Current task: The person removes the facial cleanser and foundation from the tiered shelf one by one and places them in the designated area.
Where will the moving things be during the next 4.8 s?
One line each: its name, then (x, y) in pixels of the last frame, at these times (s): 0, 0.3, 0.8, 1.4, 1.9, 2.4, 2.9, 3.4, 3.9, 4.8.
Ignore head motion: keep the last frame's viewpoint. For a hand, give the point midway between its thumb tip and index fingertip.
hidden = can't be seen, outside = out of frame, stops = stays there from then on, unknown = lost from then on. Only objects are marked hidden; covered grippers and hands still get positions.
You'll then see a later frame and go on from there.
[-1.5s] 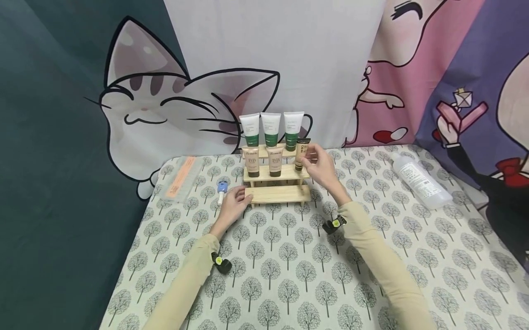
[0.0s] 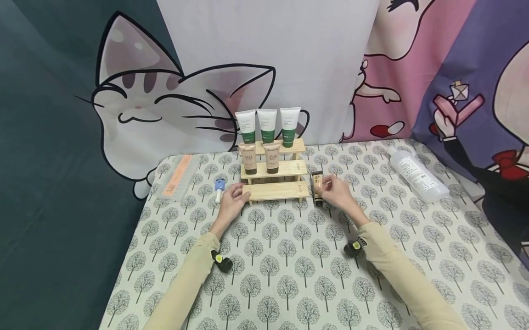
beige BB cream tube: (272, 158) (272, 158) (272, 158) (272, 158) (272, 158) (272, 157) (280, 154) (297, 154) (317, 161) (335, 186)
right hand: (320, 187) (318, 189) (322, 186) (307, 162) (281, 156) (274, 157) (282, 153) (298, 153) (319, 159) (337, 185)

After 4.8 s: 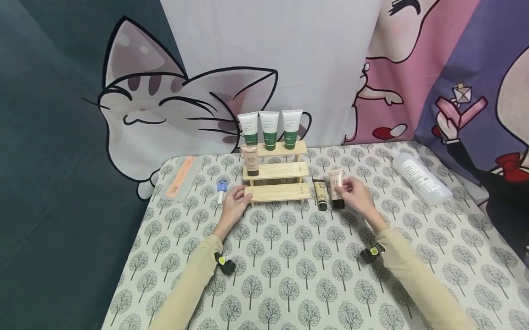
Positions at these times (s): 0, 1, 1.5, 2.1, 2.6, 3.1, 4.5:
beige BB cream tube: (250, 160) (250, 160) (250, 160) (250, 160) (250, 160) (250, 161) (287, 156)
right hand: (339, 187) (342, 178) (320, 161) (286, 157) (260, 156) (250, 161) (285, 154)

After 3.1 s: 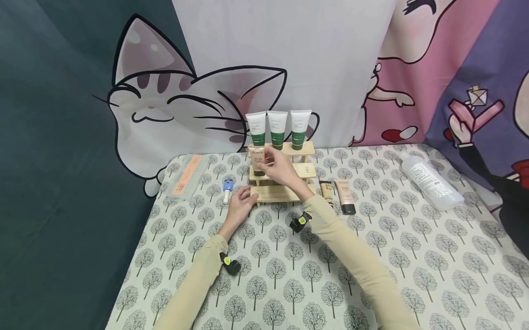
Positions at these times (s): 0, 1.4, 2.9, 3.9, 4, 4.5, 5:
beige BB cream tube: (257, 160) (295, 156) (366, 169) (368, 194) (368, 195) stops
right hand: (257, 161) (293, 155) (363, 166) (368, 190) (367, 191) (371, 193) (374, 193)

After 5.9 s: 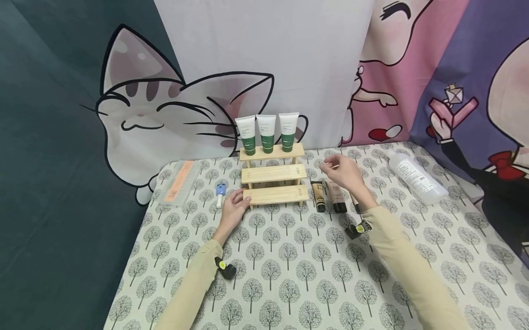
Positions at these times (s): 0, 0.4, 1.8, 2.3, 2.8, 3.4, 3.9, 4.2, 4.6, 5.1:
white and green cleanser tube: (288, 131) (288, 131) (295, 127) (314, 124) (316, 143) (313, 160) (312, 162) (312, 163) stops
right hand: (324, 165) (307, 152) (295, 131) (315, 130) (318, 147) (316, 165) (315, 167) (316, 167) (320, 161) (319, 141)

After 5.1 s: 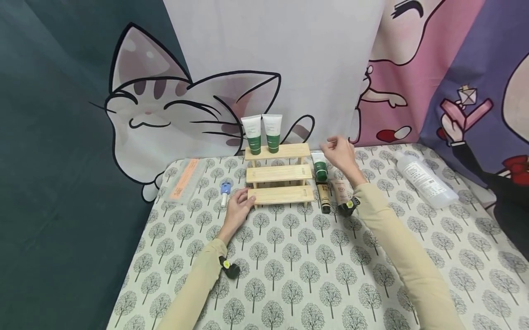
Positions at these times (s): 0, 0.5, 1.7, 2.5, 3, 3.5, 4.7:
white and green cleanser tube: (272, 133) (272, 133) (273, 132) (295, 125) (315, 123) (332, 127) (339, 157)
right hand: (325, 142) (299, 140) (273, 139) (293, 132) (315, 129) (332, 134) (340, 163)

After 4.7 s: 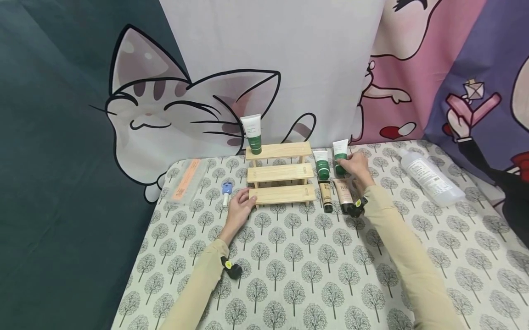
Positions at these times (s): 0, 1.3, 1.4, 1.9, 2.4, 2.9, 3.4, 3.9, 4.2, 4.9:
white and green cleanser tube: (253, 133) (253, 133) (253, 133) (253, 133) (253, 133) (253, 133) (253, 133) (253, 133) (256, 132) (294, 120)
right hand: (342, 161) (343, 166) (344, 164) (341, 149) (321, 139) (293, 136) (269, 139) (255, 141) (256, 139) (292, 128)

